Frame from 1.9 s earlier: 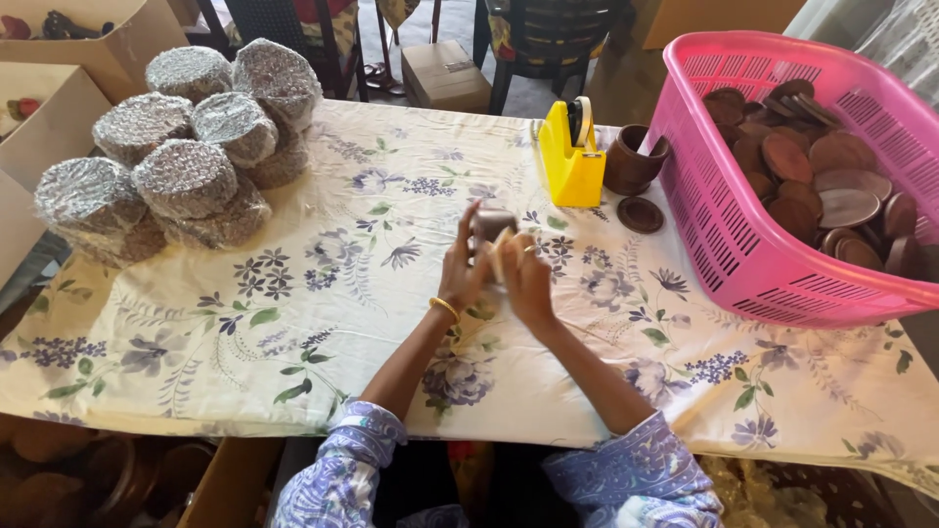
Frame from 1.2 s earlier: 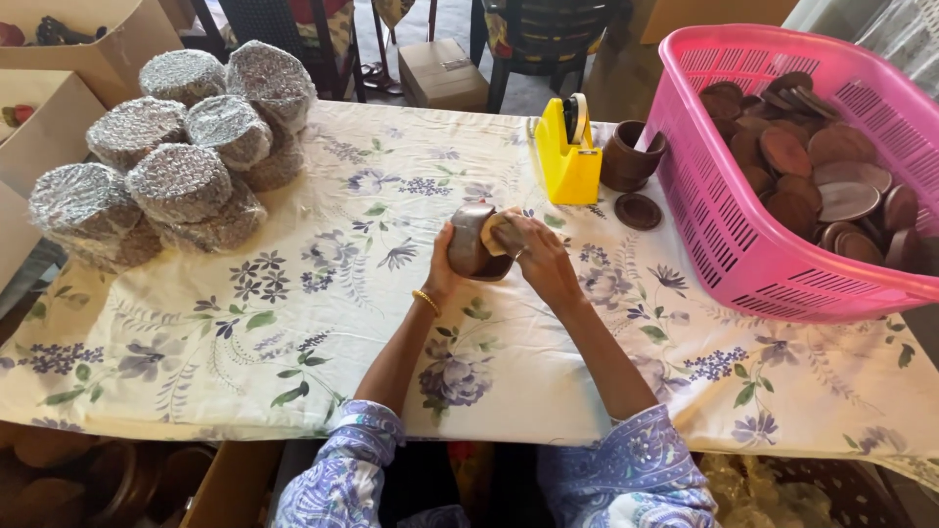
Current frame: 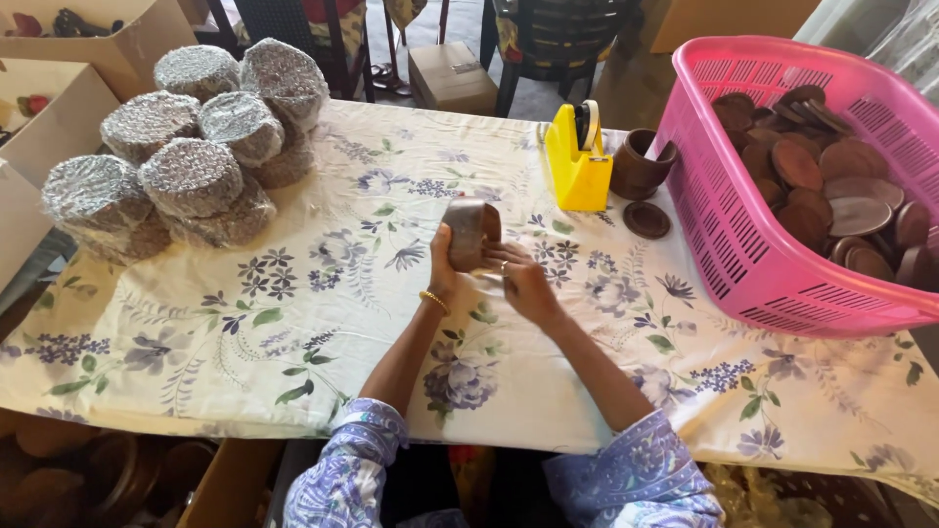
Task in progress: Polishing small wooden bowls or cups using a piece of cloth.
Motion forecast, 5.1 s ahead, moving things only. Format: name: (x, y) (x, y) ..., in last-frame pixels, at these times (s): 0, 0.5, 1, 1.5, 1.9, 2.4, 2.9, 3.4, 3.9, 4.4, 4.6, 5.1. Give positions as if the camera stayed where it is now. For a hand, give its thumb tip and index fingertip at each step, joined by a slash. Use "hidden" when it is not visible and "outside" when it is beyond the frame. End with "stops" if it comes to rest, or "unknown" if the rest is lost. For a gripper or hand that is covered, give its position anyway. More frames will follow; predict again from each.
dark wooden bowl with side cutout: (471, 235) (490, 248) (488, 246) (480, 236) (496, 256) (467, 237) (454, 232) (457, 233) (472, 235) (462, 230) (457, 230) (474, 237)
small tan polishing cloth: (487, 264) (513, 226) (511, 240) (500, 242) (524, 224) (488, 238) (489, 234) (485, 242) (511, 213) (489, 255) (488, 239) (513, 225)
left hand: (440, 225)/(465, 212) (465, 232)/(495, 228) (460, 229)/(485, 219) (449, 229)/(478, 221) (463, 233)/(497, 234) (433, 230)/(467, 219) (417, 231)/(446, 213) (423, 228)/(459, 214) (425, 226)/(479, 211) (438, 227)/(464, 215) (420, 223)/(454, 207) (446, 225)/(476, 217)
right hand: (499, 266)/(474, 266) (519, 251)/(503, 235) (513, 257)/(500, 259) (502, 263)/(490, 259) (532, 255)/(521, 237) (497, 263)/(478, 251) (517, 258)/(484, 234) (499, 283)/(481, 242) (525, 256)/(509, 213) (491, 282)/(470, 254) (504, 256)/(478, 246) (535, 249)/(501, 223)

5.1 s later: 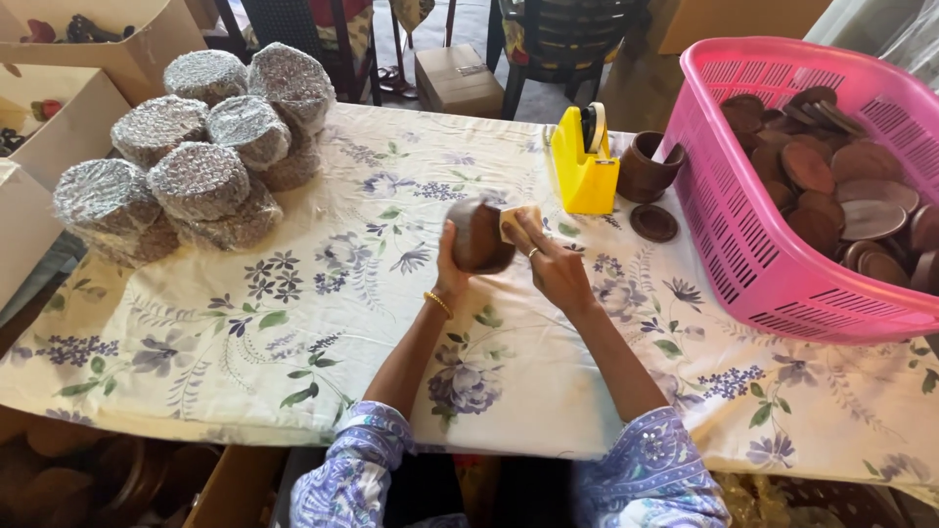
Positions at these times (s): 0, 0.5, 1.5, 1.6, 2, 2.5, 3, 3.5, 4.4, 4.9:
dark wooden bowl with side cutout: (478, 236) (496, 254) (479, 235) (493, 242) (483, 237) (489, 239) (491, 239) (503, 248) (484, 240) (486, 249)
small tan polishing cloth: (518, 224) (525, 229) (502, 262) (514, 271) (506, 268) (510, 266) (504, 267) (524, 260) (482, 273) (513, 244)
left hand: (451, 223)/(480, 215) (472, 231)/(499, 228) (462, 224)/(480, 216) (482, 240)/(480, 203) (468, 229)/(483, 214) (478, 235)/(488, 211) (472, 231)/(495, 228) (496, 249)/(501, 216) (455, 225)/(484, 219) (460, 223)/(495, 226)
right hand: (539, 249)/(506, 222) (540, 253)/(509, 225) (502, 267)/(491, 254) (521, 266)/(514, 250) (503, 274)/(494, 257) (510, 272)/(500, 254) (508, 274)/(497, 265) (526, 256)/(507, 256) (481, 288)/(468, 268) (522, 259)/(507, 244)

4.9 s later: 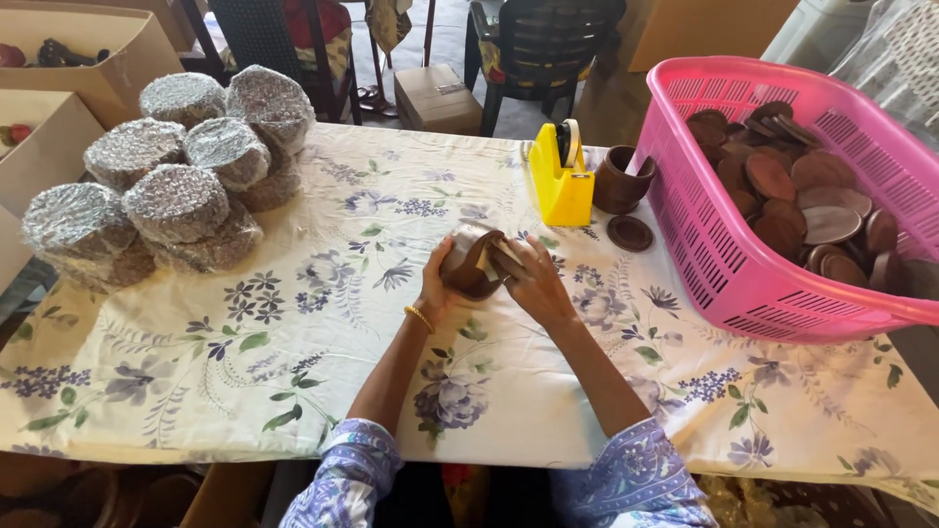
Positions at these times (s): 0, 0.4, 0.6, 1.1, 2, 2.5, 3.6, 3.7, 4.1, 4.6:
dark wooden bowl with side cutout: (472, 263) (470, 252) (470, 251) (480, 258) (475, 251) (470, 248) (478, 243) stops
small tan polishing cloth: (499, 257) (485, 268) (482, 281) (500, 260) (493, 257) (490, 255) (486, 265) (493, 257) stops
right hand: (508, 272)/(493, 257) (492, 288)/(470, 278) (494, 289)/(470, 283) (505, 280)/(494, 269) (512, 277)/(496, 272) (507, 276)/(488, 267) (492, 278)/(477, 263) (508, 271)/(492, 272) (504, 270)/(488, 262) (503, 273)/(496, 280)

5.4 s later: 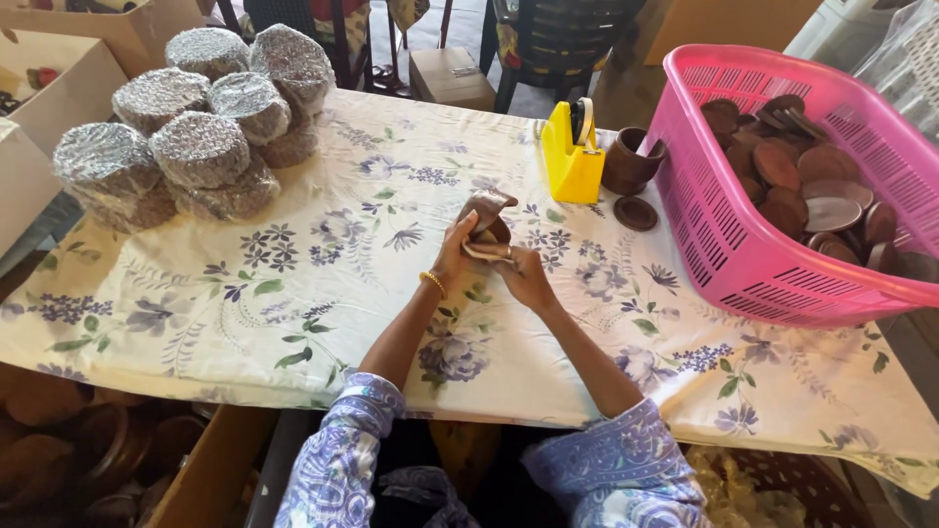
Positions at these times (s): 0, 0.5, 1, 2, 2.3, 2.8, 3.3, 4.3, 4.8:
dark wooden bowl with side cutout: (487, 224) (487, 230) (485, 226) (499, 236) (504, 241) (498, 234) (497, 237) (506, 240) (508, 239)
small tan polishing cloth: (487, 248) (506, 230) (508, 225) (512, 237) (515, 253) (522, 230) (497, 243) (507, 241) (513, 257)
left hand: (472, 213)/(490, 207) (470, 213)/(497, 210) (454, 202)/(495, 206) (470, 213)/(514, 217) (481, 224)/(517, 216) (463, 217)/(508, 218) (467, 219)/(508, 222) (484, 222)/(506, 219) (481, 224)/(508, 227)
right hand: (490, 262)/(474, 246) (512, 253)/(502, 248) (511, 235)/(515, 215) (527, 251)/(518, 254) (516, 267)/(508, 262) (529, 234)/(527, 218) (506, 261)/(482, 246) (507, 258)/(493, 237) (511, 262)/(518, 254)

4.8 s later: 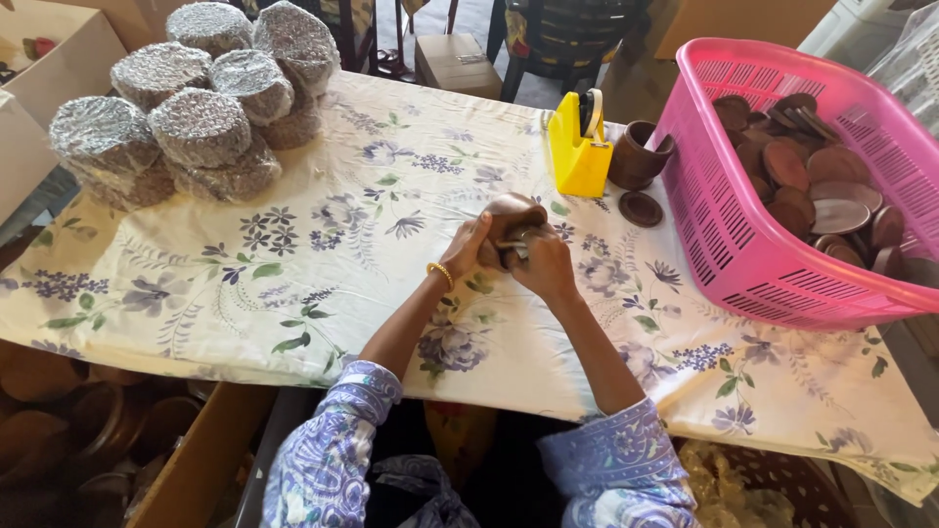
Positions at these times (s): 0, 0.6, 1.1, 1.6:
right hand: (513, 251)/(520, 244) (500, 253)/(493, 237) (511, 230)/(523, 218) (519, 230)/(528, 221)

